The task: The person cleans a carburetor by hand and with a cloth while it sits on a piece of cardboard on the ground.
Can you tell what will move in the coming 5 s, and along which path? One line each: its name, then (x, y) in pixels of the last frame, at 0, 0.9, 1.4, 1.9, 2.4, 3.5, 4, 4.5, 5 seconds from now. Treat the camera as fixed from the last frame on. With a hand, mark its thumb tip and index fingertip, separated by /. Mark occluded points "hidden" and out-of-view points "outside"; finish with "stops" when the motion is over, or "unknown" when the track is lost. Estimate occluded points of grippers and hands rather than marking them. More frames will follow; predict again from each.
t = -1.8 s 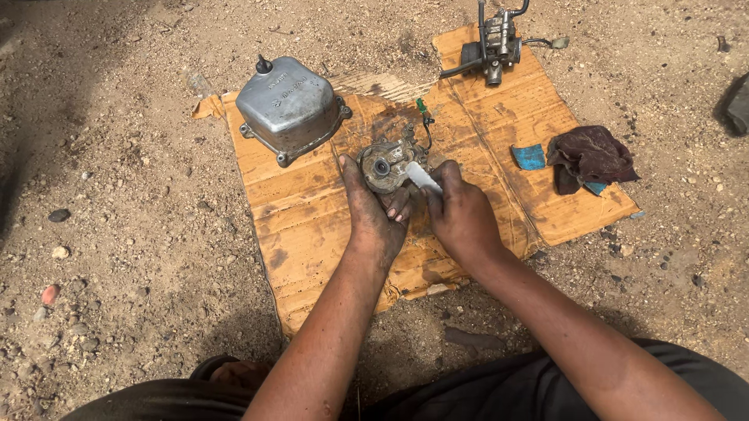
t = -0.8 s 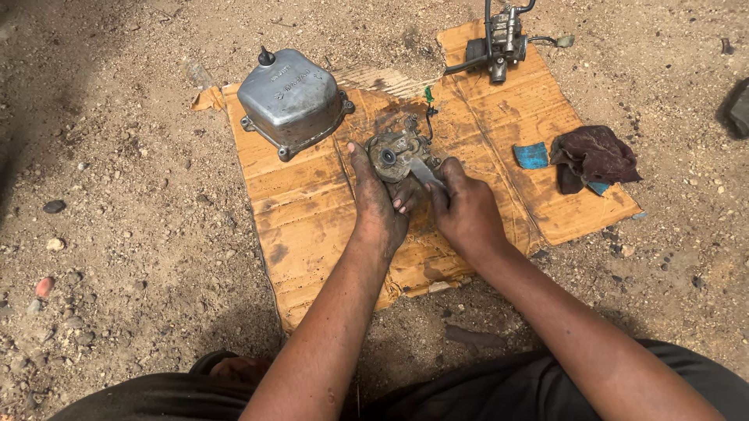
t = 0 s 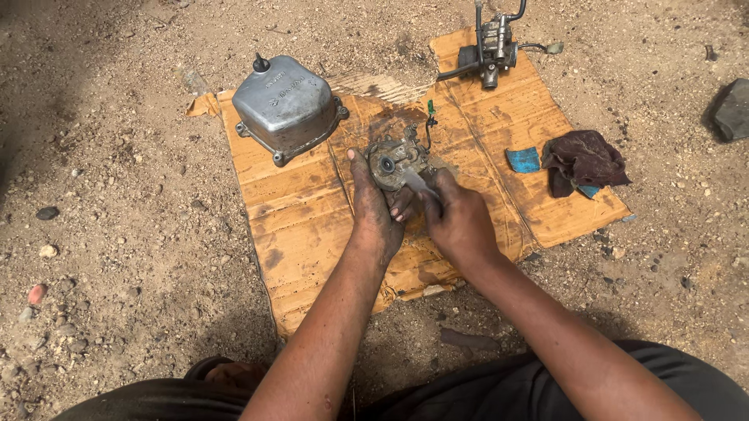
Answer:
grimy metal engine part with green wire connector: (398, 160) (401, 159) (403, 158) (402, 159) (401, 157) (418, 174) (415, 155) stops
flat metal scraper blade: (421, 187) (435, 176) (435, 173) (435, 179) (434, 177) (478, 156) (445, 179) (436, 184) (429, 192)
left hand: (347, 154)/(395, 156) (352, 152)/(401, 162) (356, 151)/(404, 161) (354, 151)/(402, 161) (353, 154)/(400, 160) (389, 143)/(427, 169) (374, 133)/(417, 154) (365, 140)/(407, 158) (367, 147)/(410, 159)
right hand: (427, 186)/(430, 179) (433, 187)/(438, 189) (433, 185)/(437, 188) (435, 190)/(437, 191) (435, 192)/(441, 195) (456, 152)/(450, 143) (457, 183)/(453, 171) (444, 195)/(439, 183) (439, 188)/(441, 186)

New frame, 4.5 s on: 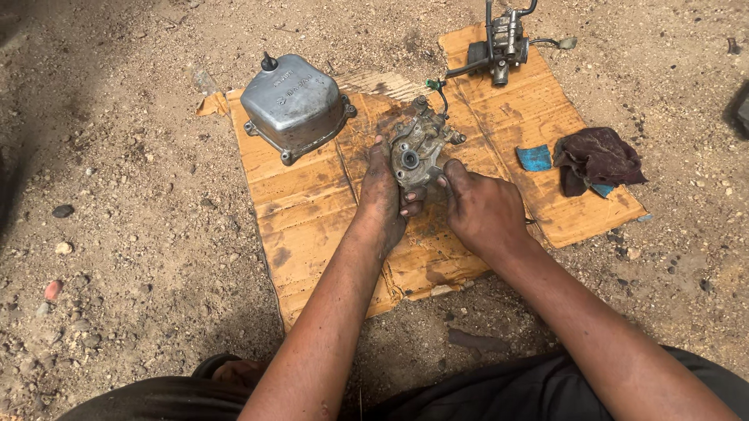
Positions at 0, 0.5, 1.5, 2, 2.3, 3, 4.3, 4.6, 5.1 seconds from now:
grimy metal engine part with green wire connector: (419, 147) (417, 153) (425, 162) (424, 158) (425, 161) (422, 167) stops
flat metal scraper blade: (444, 182) (437, 190) (442, 190) (447, 181) (447, 182) (437, 195) (438, 209) (443, 202) (441, 200)
left hand: (372, 138)/(414, 156) (375, 145)/(418, 158) (375, 157)/(419, 172) (377, 157)/(415, 173) (377, 160)/(419, 176) (374, 166)/(411, 183) (375, 169)/(409, 186) (376, 166)/(412, 182) (377, 166)/(407, 179)
right hand: (452, 194)/(447, 182) (447, 187)/(450, 185) (449, 188)/(448, 187) (451, 192)/(451, 191) (449, 190)/(449, 187) (449, 203)/(446, 195) (449, 208)/(448, 201) (449, 201)/(451, 195) (446, 208)/(450, 202)

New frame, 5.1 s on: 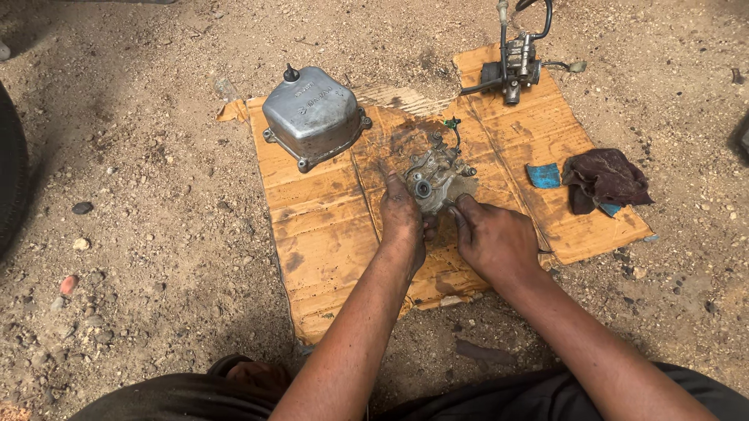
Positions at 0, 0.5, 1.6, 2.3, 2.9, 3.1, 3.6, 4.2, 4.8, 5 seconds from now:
flat metal scraper blade: (454, 212) (445, 216) (464, 204) (456, 210) (455, 214) (454, 212) (453, 215) (466, 196) (468, 185) (465, 187)
left hand: (392, 176)/(421, 190) (386, 172)/(419, 186) (397, 172)/(423, 189) (395, 177)/(423, 188) (393, 176)/(420, 195) (391, 176)/(421, 195) (391, 178)/(421, 193) (395, 181)/(427, 198) (394, 187)/(423, 206) (395, 188)/(421, 204)
right hand: (459, 220)/(462, 214) (452, 219)/(455, 214) (468, 214)/(473, 209) (458, 216)/(463, 214) (460, 223)/(460, 214) (459, 223)/(462, 216) (462, 225)/(461, 214) (468, 204)/(470, 203) (470, 195)/(473, 209) (468, 187)/(467, 210)

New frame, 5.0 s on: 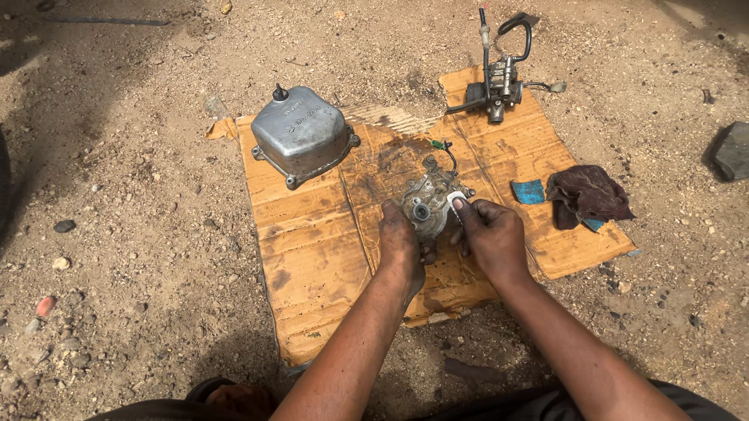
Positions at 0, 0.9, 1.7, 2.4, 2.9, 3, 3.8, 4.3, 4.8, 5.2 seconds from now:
grimy metal engine part with green wire connector: (431, 201) (436, 207) (443, 217) (414, 214) (412, 204) (409, 199) (400, 197) (405, 205) (402, 189) (399, 190)
flat metal scraper blade: (456, 202) (448, 238) (491, 196) (440, 224) (433, 233) (436, 213) (426, 219) (431, 235) (449, 210) (433, 214)
left hand: (388, 203)/(414, 219) (388, 204)/(421, 218) (407, 190)/(448, 206) (378, 159)/(410, 181) (376, 151)/(410, 168) (368, 151)/(409, 172) (357, 155)/(399, 168) (358, 157)/(400, 165) (358, 139)/(384, 174) (355, 148)/(393, 162)
right hand: (459, 203)/(459, 225) (448, 229)/(454, 228) (466, 181)/(472, 191) (444, 228)/(448, 230) (435, 225)/(441, 228) (435, 219)/(443, 224) (424, 222)/(435, 226) (434, 228)/(437, 231) (447, 209)/(459, 208) (432, 221)/(433, 229)

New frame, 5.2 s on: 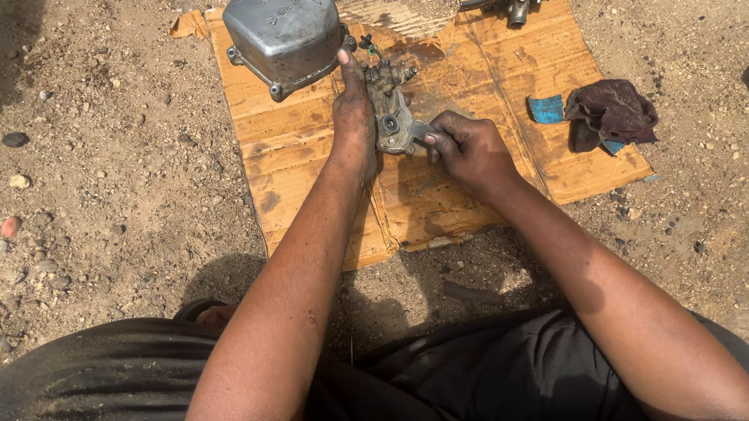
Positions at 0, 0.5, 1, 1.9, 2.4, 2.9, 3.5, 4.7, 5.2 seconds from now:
grimy metal engine part with green wire connector: (390, 109) (388, 115) (395, 124) (398, 121) (387, 111) (390, 109) (392, 104) (388, 109) (387, 110)
flat metal scraper blade: (426, 133) (422, 144) (423, 144) (425, 158) (434, 134) (421, 140) (432, 132) (426, 152) (422, 151)
left hand: (341, 56)/(382, 78) (338, 64)/(385, 74) (351, 68)/(375, 96) (354, 59)/(383, 91) (328, 54)/(383, 71) (336, 51)/(386, 64) (341, 41)/(383, 80) (339, 50)/(379, 83) (344, 51)/(377, 92)
right hand: (425, 141)/(426, 149) (429, 145)/(433, 150) (427, 146)/(426, 145) (434, 156)/(430, 147) (436, 141)/(444, 148) (429, 139)/(435, 141) (441, 133)/(442, 134) (421, 160)/(425, 157) (420, 158)/(428, 156)

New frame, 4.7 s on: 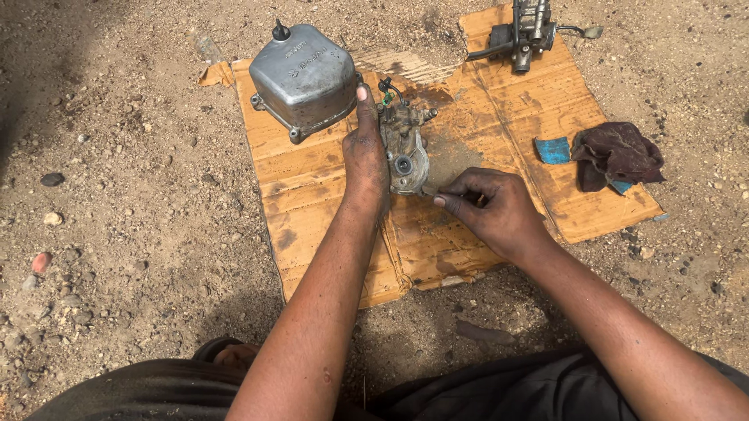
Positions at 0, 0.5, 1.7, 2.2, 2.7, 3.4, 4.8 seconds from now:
grimy metal engine part with green wire connector: (404, 150) (403, 151) (407, 154) (408, 156) (407, 156) (410, 162) (419, 172)
left hand: (358, 94)/(395, 124) (362, 95)/(393, 133) (369, 96)/(391, 138) (372, 95)/(394, 140) (369, 100)/(386, 142) (372, 100)/(409, 127) (383, 106)/(417, 131)

